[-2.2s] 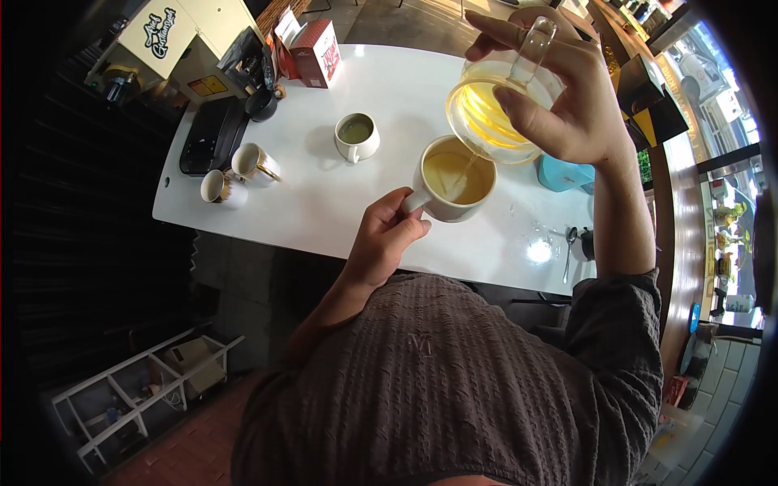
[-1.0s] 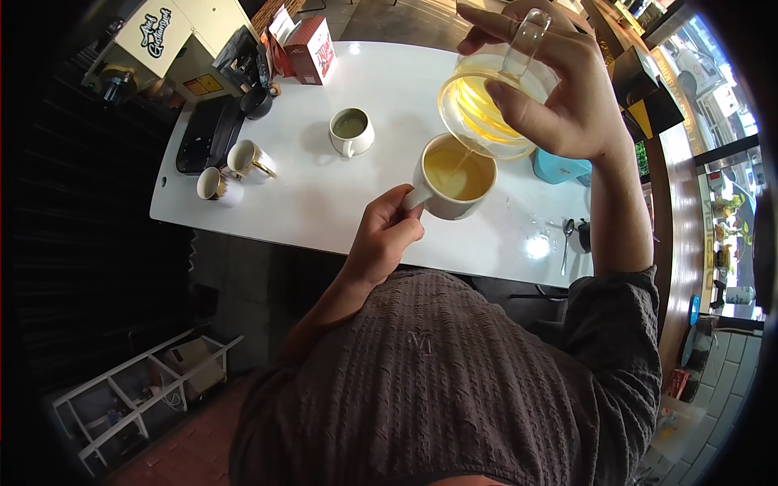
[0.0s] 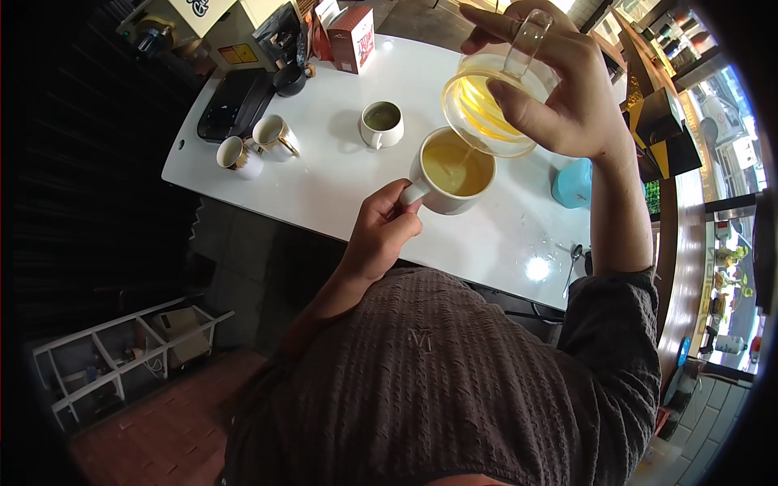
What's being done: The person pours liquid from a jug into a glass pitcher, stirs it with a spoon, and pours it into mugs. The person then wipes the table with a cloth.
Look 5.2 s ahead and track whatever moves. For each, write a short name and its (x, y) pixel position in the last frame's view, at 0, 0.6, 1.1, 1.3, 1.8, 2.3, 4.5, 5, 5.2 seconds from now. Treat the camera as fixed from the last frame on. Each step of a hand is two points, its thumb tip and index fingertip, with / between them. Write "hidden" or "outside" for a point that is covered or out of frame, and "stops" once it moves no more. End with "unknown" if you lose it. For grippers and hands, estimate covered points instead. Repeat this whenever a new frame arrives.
large white ceramic mug: (453, 171) (436, 171) (421, 168) (410, 165) (402, 163) (406, 160) (415, 152) stops
clear glass pitcher: (496, 101) (468, 100) (446, 92) (431, 90) (415, 87) (423, 85) (433, 74) stops
left hand: (418, 218)/(409, 219) (402, 221)/(393, 222) (391, 220)/(382, 221) (383, 218)/(374, 219) (378, 215)/(368, 216) (382, 211)/(371, 213) (386, 201)/(382, 199) stops
right hand: (502, 96)/(483, 21) (477, 94)/(450, 39) (451, 78)/(405, 18) (436, 76)/(389, 16) (410, 83)/(399, 47) (421, 79)/(411, 43) (430, 85)/(423, 47) (436, 91)/(407, 26) (428, 68)/(402, 7)

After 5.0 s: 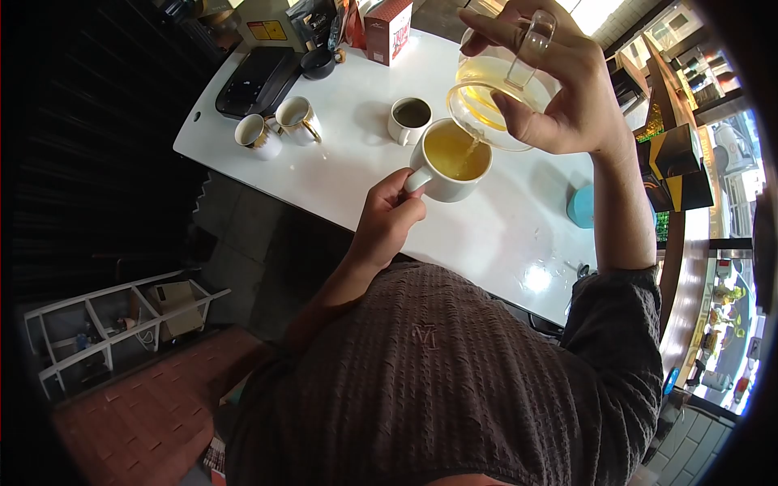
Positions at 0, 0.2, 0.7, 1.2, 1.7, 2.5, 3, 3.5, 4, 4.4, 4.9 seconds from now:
large white ceramic mug: (453, 160) (453, 162) (379, 162) (318, 172) (309, 175) (299, 176) (342, 172) (386, 178) (380, 182) (344, 176) (287, 181)
clear glass pitcher: (502, 95) (499, 96) (475, 76) (436, 81) (422, 83) (422, 81) (414, 63) (372, 111) (361, 123) (423, 72) (412, 82)
left hand: (418, 205)/(415, 203) (416, 208)/(412, 206) (351, 209)/(358, 203) (302, 220)/(301, 221) (296, 223)/(295, 223) (286, 224)/(284, 224) (323, 220)/(320, 218) (361, 223)/(351, 226) (356, 224)/(348, 223) (321, 225)/(318, 222) (275, 226)/(277, 225)
right hand: (502, 108)/(481, 34) (500, 84)/(480, 13) (480, 53)/(482, 52) (428, 78)/(432, 49) (416, 85)/(414, 56) (414, 81)/(417, 53) (418, 43)/(411, 2) (380, 123)/(338, 61) (370, 139)/(323, 77) (426, 44)/(424, 18) (408, 87)/(404, 59)

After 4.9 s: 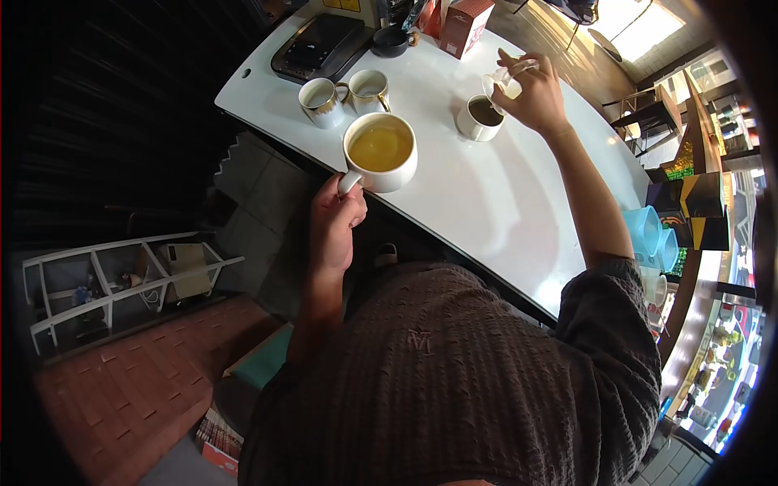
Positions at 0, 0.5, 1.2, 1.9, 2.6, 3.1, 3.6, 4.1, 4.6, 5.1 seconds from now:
large white ceramic mug: (381, 152) (386, 150) (397, 148) (492, 164) (537, 171) (544, 160) (540, 156) stops
clear glass pitcher: (504, 84) (497, 80) (504, 81) (599, 184) (595, 267) (598, 267) (604, 259) (585, 280) (561, 270) (551, 258)
left hand: (357, 198)/(360, 197) (361, 192)/(362, 193) (370, 190)/(370, 191) (463, 194)/(457, 191) (520, 198)/(521, 190) (532, 185)/(535, 179) (531, 178)/(534, 174) (533, 180)/(537, 172) (530, 186)/(534, 172) (481, 183)/(490, 171)
right hand: (500, 87)/(500, 60) (495, 96)/(491, 74) (501, 99)/(486, 70) (624, 180)/(623, 169) (616, 271)/(619, 261) (620, 271)/(613, 269) (628, 267)/(625, 259) (609, 287)/(611, 276) (587, 276)/(591, 263) (578, 266)/(578, 251)

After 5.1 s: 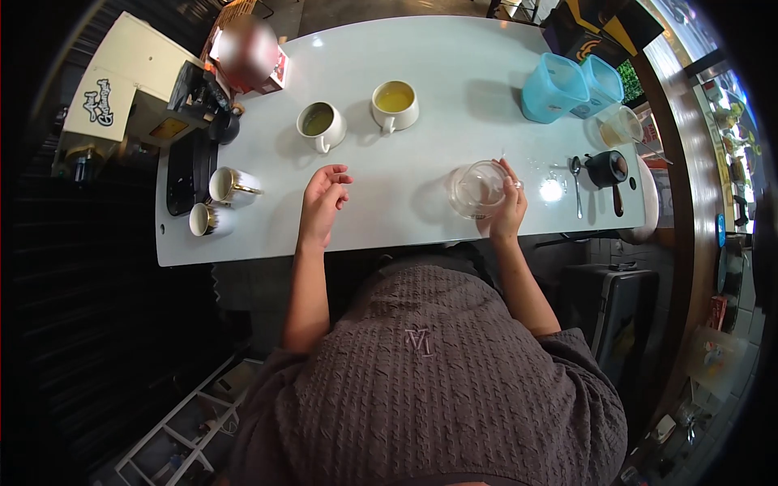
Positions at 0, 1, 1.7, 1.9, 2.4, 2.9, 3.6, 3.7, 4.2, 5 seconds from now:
olive green cloth: hidden hidden (635, 332) (631, 312) (556, 196) (564, 173) (519, 162) (543, 173) (500, 141) (533, 187)
left hand: (343, 190)/(346, 171) (464, 252)/(464, 243) (563, 297)/(560, 291) (529, 278)/(528, 270) (366, 195)/(369, 187) (338, 192)/(342, 185) (403, 170)/(405, 166) (400, 171)/(401, 168) (407, 187)/(407, 186) (429, 198)/(429, 197)
right hand: (506, 178)/(499, 162) (594, 289)/(597, 285) (633, 333)/(635, 338) (628, 315)/(638, 318) (559, 210)/(570, 204) (567, 182)/(574, 180) (528, 174)/(527, 162) (547, 188)/(548, 176) (508, 149)/(503, 134) (537, 204)/(536, 187)

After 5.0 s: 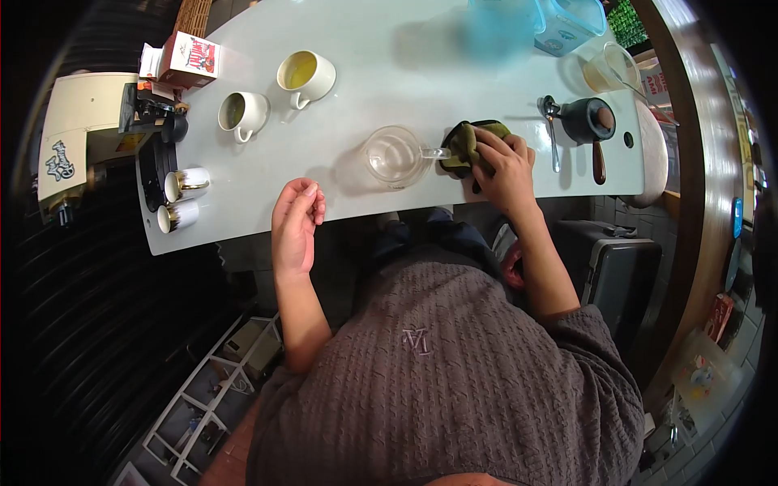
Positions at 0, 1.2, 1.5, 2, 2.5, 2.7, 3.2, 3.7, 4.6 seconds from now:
olive green cloth: (472, 147) (262, 165) (214, 195) (246, 176) (254, 172) (220, 182) (247, 224) (514, 284) (627, 332)
left hand: (310, 188)/(314, 185) (177, 286)/(180, 284) (174, 309)/(177, 305) (175, 292)/(177, 287) (172, 292)/(174, 288) (178, 309)/(181, 306) (184, 285)/(187, 283) (305, 266)/(310, 260) (481, 323)/(481, 317)
right hand: (477, 167)/(475, 147) (265, 179)/(267, 164) (220, 204)/(217, 193) (253, 189)/(253, 175) (260, 186)/(259, 167) (227, 193)/(222, 179) (257, 240)/(248, 225) (510, 299)/(523, 289) (630, 338)/(634, 338)

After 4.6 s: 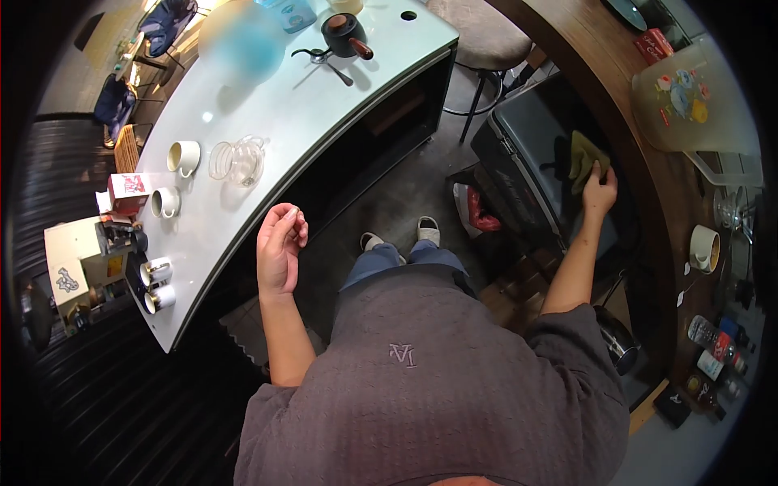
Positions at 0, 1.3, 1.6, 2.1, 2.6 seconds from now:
clear glass pitcher: (237, 162) (237, 162) (244, 155) (268, 98) (284, 85)
left hand: (292, 212)/(295, 210) (171, 290)/(174, 291) (167, 282)/(170, 280) (161, 231)/(165, 229) (166, 231)/(171, 229)
right hand: (593, 162)/(603, 162) (223, 162)/(230, 141) (236, 155)/(257, 145) (263, 97)/(292, 100) (280, 79)/(309, 90)

